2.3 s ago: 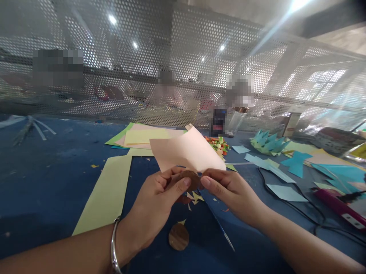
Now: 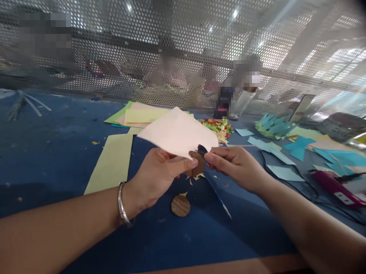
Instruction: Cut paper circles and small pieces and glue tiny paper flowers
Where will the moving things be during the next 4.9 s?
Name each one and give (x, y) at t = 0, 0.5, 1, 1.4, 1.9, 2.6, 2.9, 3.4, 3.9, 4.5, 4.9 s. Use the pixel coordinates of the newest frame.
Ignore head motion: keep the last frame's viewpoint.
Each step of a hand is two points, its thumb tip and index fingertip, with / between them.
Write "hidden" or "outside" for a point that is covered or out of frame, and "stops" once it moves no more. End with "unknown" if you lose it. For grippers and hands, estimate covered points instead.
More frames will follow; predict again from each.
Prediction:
pale pink paper sheet: (177, 133) (179, 142) (180, 146) (179, 149) (189, 133) stops
larger brown cardboard disc: (195, 164) (193, 162) (196, 167) (197, 175) (200, 169) (191, 161) (191, 161) (197, 154) (191, 153) (187, 147) (192, 154)
small scissors: (204, 156) (204, 156) (204, 158) (206, 159) (219, 172) (210, 152) (211, 152) (218, 147) (213, 148) (207, 144) (205, 152)
left hand: (199, 158)/(195, 160) (198, 156)/(196, 152) (200, 161)/(199, 154) (204, 171)/(202, 170) (205, 168)/(202, 164) (204, 159)/(204, 164) (204, 162)/(204, 164) (203, 154)/(204, 153) (200, 153)/(198, 153) (194, 147)/(195, 146) (199, 154)/(197, 155)
right hand: (204, 157)/(216, 172) (205, 157)/(215, 172) (204, 159)/(211, 172) (205, 159)/(215, 172) (202, 180)/(217, 185) (199, 161)/(203, 165) (199, 161)/(203, 165) (203, 156)/(206, 158) (200, 155)/(206, 163) (211, 146)/(207, 163) (207, 152)/(209, 170)

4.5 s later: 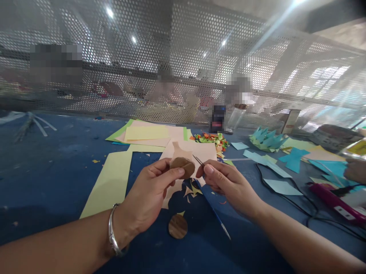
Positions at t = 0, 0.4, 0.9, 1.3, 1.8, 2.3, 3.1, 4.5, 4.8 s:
larger brown cardboard disc: (182, 167) (187, 174) (188, 175) (188, 176) (188, 177) stops
small scissors: (201, 164) (199, 171) (199, 169) (200, 171) stops
left hand: (188, 168)/(189, 166) (193, 174)/(192, 175) (194, 175)/(192, 175) (194, 176)/(193, 175) (194, 176)/(196, 174) (194, 176)/(192, 173) (194, 180)/(193, 180) (192, 180)/(192, 179) (192, 179)/(192, 174)
right hand: (204, 166)/(202, 181) (200, 172)/(204, 188) (202, 172)/(205, 189) (202, 174)/(205, 190) (201, 174)/(207, 190) (202, 174)/(209, 190) stops

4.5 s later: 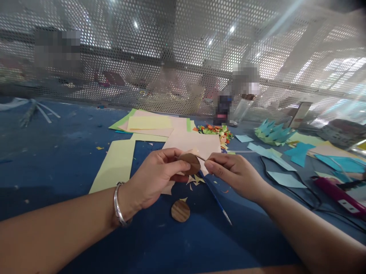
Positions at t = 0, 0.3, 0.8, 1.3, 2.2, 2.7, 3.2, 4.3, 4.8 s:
left hand: (196, 164)/(196, 163) (196, 163)/(195, 159) (198, 165)/(196, 163) (197, 167)/(196, 164) (195, 166)/(190, 146) stops

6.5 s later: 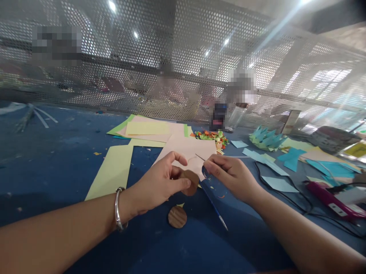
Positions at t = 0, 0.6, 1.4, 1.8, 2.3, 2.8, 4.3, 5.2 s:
pale pink paper sheet: (188, 151) (187, 158) (181, 163) (182, 164) (180, 165) (179, 164) hidden (176, 153)
larger brown cardboard disc: (188, 183) (186, 198) stops
small scissors: (202, 159) (213, 149) (206, 172) (204, 175) (204, 173) (198, 171) (204, 160) (183, 213)
left hand: (194, 181)/(187, 167) (177, 170)/(179, 164) (177, 162)/(162, 142) (176, 158)/(166, 140) (175, 163)/(167, 144) (171, 162)/(167, 145) unknown
right hand: (204, 163)/(211, 177) (211, 154)/(216, 165) (199, 176)/(210, 181) (198, 179)/(210, 184) (199, 178)/(210, 181) (197, 176)/(202, 172) (204, 164)/(202, 159) (185, 223)/(180, 218)

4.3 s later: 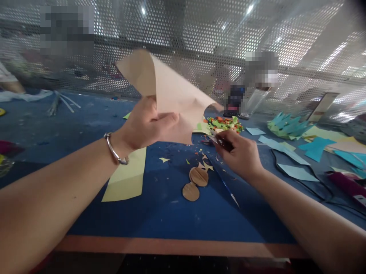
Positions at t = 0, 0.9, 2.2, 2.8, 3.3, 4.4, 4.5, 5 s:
smaller brown cardboard disc: (191, 192) (191, 192) (197, 149) (200, 150) stops
small scissors: (218, 141) (197, 185) (207, 149) (209, 150) (209, 149) (210, 152) stops
right hand: (218, 145)/(216, 140) (199, 194)/(194, 189) (200, 156)/(200, 148) (200, 158)/(200, 144) (202, 156)/(201, 143) (200, 157)/(200, 144) stops

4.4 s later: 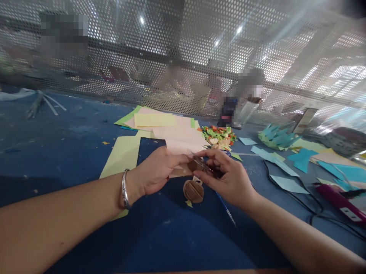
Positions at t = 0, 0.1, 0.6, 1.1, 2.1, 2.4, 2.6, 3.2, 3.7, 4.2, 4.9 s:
smaller brown cardboard disc: (196, 164) (196, 164) (196, 165) (196, 165) (200, 158) (195, 159) (191, 154) (192, 152) (196, 156) stops
small scissors: (206, 167) (207, 167) (205, 167) (205, 167) (216, 152) (211, 154) (208, 148) (207, 153) (207, 155) stops
left hand: (199, 157)/(205, 149) (199, 157)/(205, 149) (200, 165)/(205, 157) (202, 164)/(208, 154) (202, 154)/(208, 147) (203, 156)/(203, 150) (198, 151)/(198, 149) (197, 148)/(197, 144) (202, 154)/(200, 146) (201, 153)/(201, 149) (201, 156)/(198, 149)
right hand: (196, 173)/(196, 158) (196, 173)/(196, 157) (195, 175)/(196, 158) (194, 177)/(195, 160) (206, 158)/(206, 159) (203, 158)/(204, 163) (210, 153)/(205, 163) (207, 154)/(209, 169) (205, 155)/(212, 171) (206, 156)/(213, 172) (207, 158)/(214, 173)

